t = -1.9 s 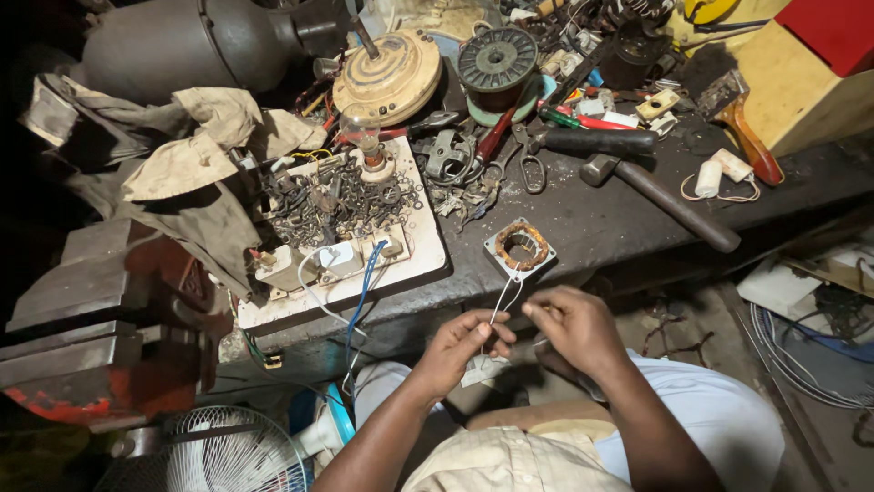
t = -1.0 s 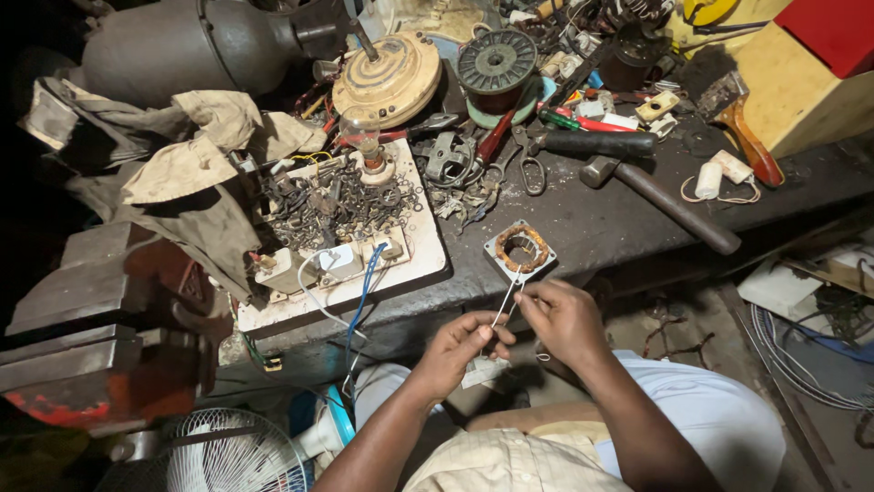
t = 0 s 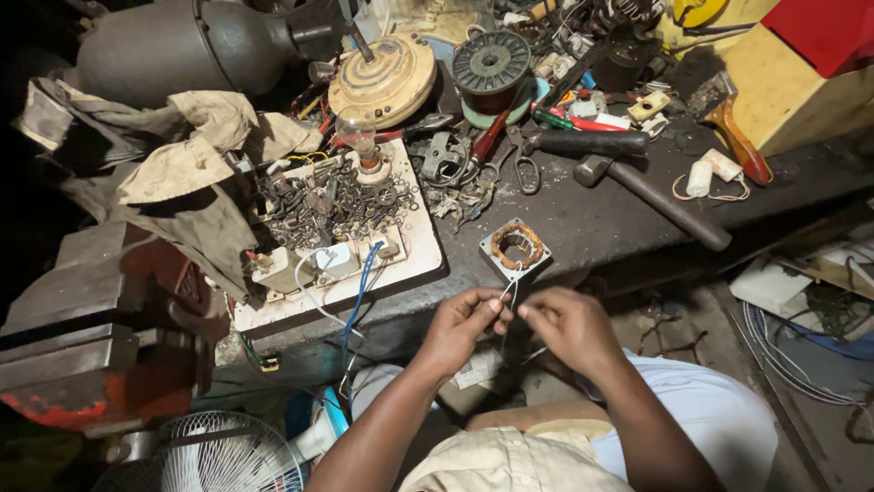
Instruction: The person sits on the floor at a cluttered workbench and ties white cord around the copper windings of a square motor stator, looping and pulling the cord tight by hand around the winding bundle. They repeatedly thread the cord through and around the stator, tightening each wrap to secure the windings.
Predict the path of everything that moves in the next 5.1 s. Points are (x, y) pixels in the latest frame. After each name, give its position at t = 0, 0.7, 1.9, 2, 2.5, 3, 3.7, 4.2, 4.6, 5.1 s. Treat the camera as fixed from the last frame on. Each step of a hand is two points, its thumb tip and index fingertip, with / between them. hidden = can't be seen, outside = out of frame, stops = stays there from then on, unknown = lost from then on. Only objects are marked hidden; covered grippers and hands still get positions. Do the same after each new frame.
white cord: (509, 294) (507, 283) (518, 303) (518, 306) (517, 322) (515, 331) (511, 332) (529, 358) (510, 288) (527, 332)
left hand: (497, 305)/(507, 299) (495, 292)/(506, 287) (488, 317)/(495, 315) (493, 307)/(501, 303) (501, 297)/(512, 295) (504, 287)/(502, 273) (507, 298)/(515, 276) (503, 285)/(506, 281) (509, 285)/(512, 277) (509, 282)/(509, 276)
right hand: (525, 310)/(529, 304) (516, 295)/(521, 290) (515, 330)/(522, 332) (517, 336)/(524, 338) (516, 361)/(522, 364) (524, 386)/(530, 393) (513, 384)/(518, 391) (576, 301)/(567, 289) (540, 282)/(537, 263) (545, 295)/(551, 272)

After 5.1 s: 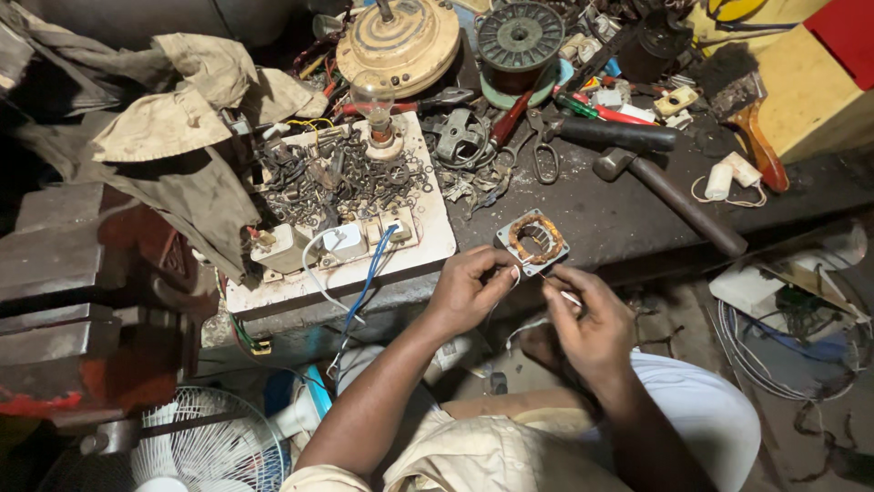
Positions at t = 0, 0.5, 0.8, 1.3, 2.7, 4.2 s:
white cord: (529, 325) (536, 322) (550, 294) (549, 299) (519, 278) (508, 287)
right hand: (551, 289)/(559, 267) (569, 278)/(569, 267) (590, 245)/(590, 239) (578, 243)/(578, 236) (550, 302)/(544, 286) (478, 305)/(484, 305)

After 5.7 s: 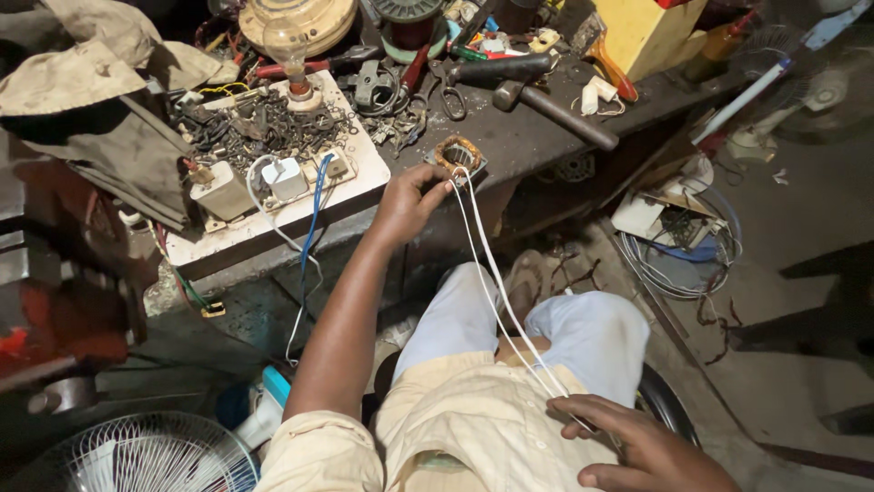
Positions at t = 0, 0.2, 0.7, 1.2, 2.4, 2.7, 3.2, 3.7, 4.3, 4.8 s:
white cord: (494, 280) (483, 281) (488, 282) (501, 292) (483, 254) (437, 231) (453, 232) (459, 240) (472, 244) (457, 237)
left hand: (452, 183)/(452, 176) (450, 186)/(449, 179) (447, 192)/(446, 186) (451, 191)/(451, 184) (445, 241)/(449, 234) (439, 222)/(442, 213) (450, 218)/(451, 212) (448, 236)/(450, 230) (454, 232)/(456, 225) (446, 218)/(445, 214)
right hand: (583, 480)/(553, 405) (571, 464)/(543, 395) (574, 458)/(546, 392) (604, 466)/(581, 404) (497, 275)/(496, 269) (456, 302)/(428, 285) (483, 243)/(479, 231) (487, 283)/(488, 272) (519, 266)/(512, 276) (516, 233)/(524, 215)

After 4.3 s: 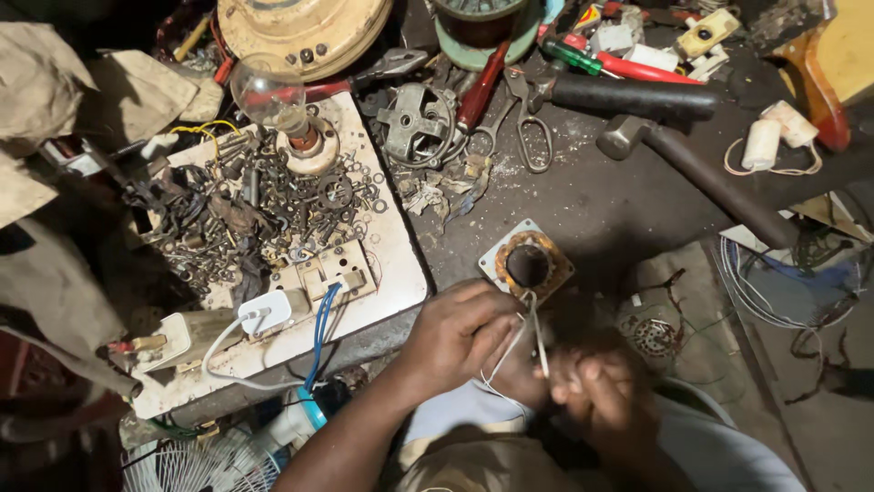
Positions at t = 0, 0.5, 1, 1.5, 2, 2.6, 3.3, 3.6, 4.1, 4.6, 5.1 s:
white cord: (533, 331) (514, 315) (503, 314) (513, 338) (507, 326) (539, 320) (525, 320) (525, 333) (520, 324) (535, 322) (563, 316)
left hand: (510, 321)/(514, 311) (502, 297)/(502, 287) (497, 283)/(497, 273) (503, 287)/(503, 277) (511, 299)/(515, 289) (511, 307)/(512, 297) (496, 298)/(499, 287) (502, 300)/(503, 290) stops
right hand: (591, 366)/(579, 374) (594, 319)/(610, 286) (465, 368)/(453, 363) (560, 395)/(581, 346) (540, 298)/(549, 279) (594, 422)/(592, 406) (553, 282)/(550, 272) (532, 300)/(539, 293) (525, 302)/(540, 292) (569, 384)/(567, 361) (758, 471)/(785, 451)

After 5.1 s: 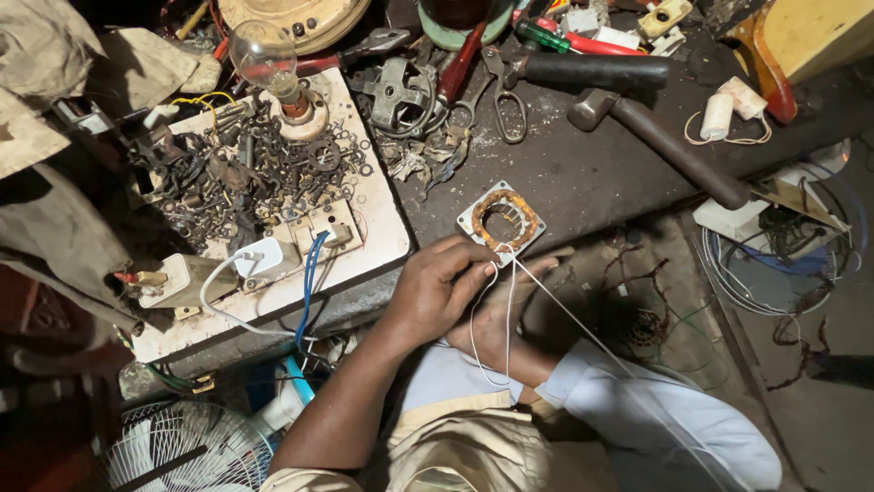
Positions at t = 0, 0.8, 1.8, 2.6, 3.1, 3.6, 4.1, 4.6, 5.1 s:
white cord: (546, 294) (516, 276) (521, 264) (558, 277) (507, 247) (520, 245) (533, 239) stops
left hand: (489, 267)/(489, 258) (486, 264)/(487, 255) (486, 270)/(489, 262) (497, 274)/(494, 264) (498, 273)/(501, 263) (499, 268)/(504, 242) (493, 271)/(501, 234) (496, 282)/(510, 274) (503, 280)/(504, 258)
right hand: (736, 443)/(762, 423) (551, 300)/(546, 291) (609, 342)/(631, 309) (645, 335)/(650, 330) (508, 282)/(517, 251) (530, 272)/(536, 265) (534, 267)/(543, 262) (544, 270)/(561, 251) (543, 278)/(559, 253)

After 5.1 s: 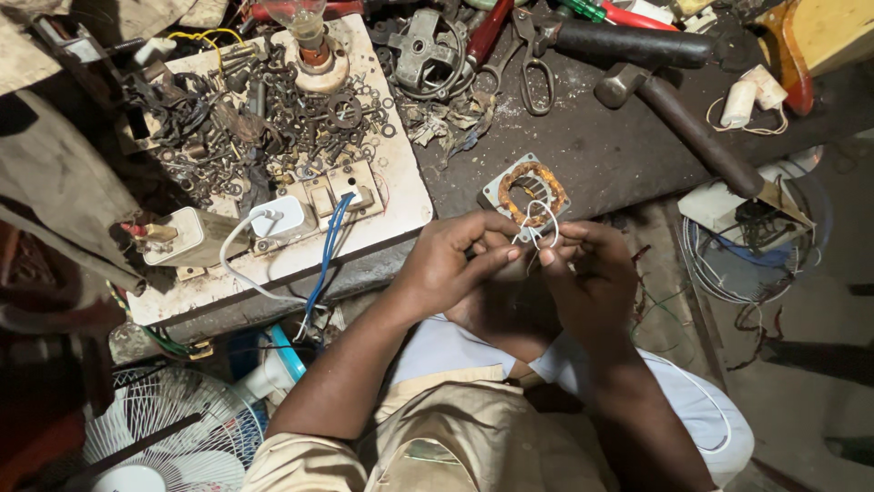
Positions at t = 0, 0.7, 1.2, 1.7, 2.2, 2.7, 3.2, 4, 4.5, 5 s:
white cord: (544, 221) (530, 217) (530, 221) (525, 281) (518, 281) (476, 293) (485, 293) (497, 290) (481, 307) (479, 278)
left hand: (512, 256)/(513, 234) (512, 253)/(537, 221) (512, 250)/(533, 214) (508, 241)/(523, 208) (494, 244)/(495, 197) (457, 304)/(476, 277) (449, 258)/(448, 223) (481, 222)/(483, 194) (468, 266)/(479, 245) (472, 303)/(490, 284)
right hand: (548, 256)/(568, 232) (537, 200)/(554, 171) (524, 260)/(542, 243) (548, 346)/(542, 325) (539, 353)/(538, 336) (496, 384)/(497, 368) (504, 381)/(506, 368) (514, 379)/(517, 366) (491, 395)/(491, 380) (569, 353)/(577, 335)

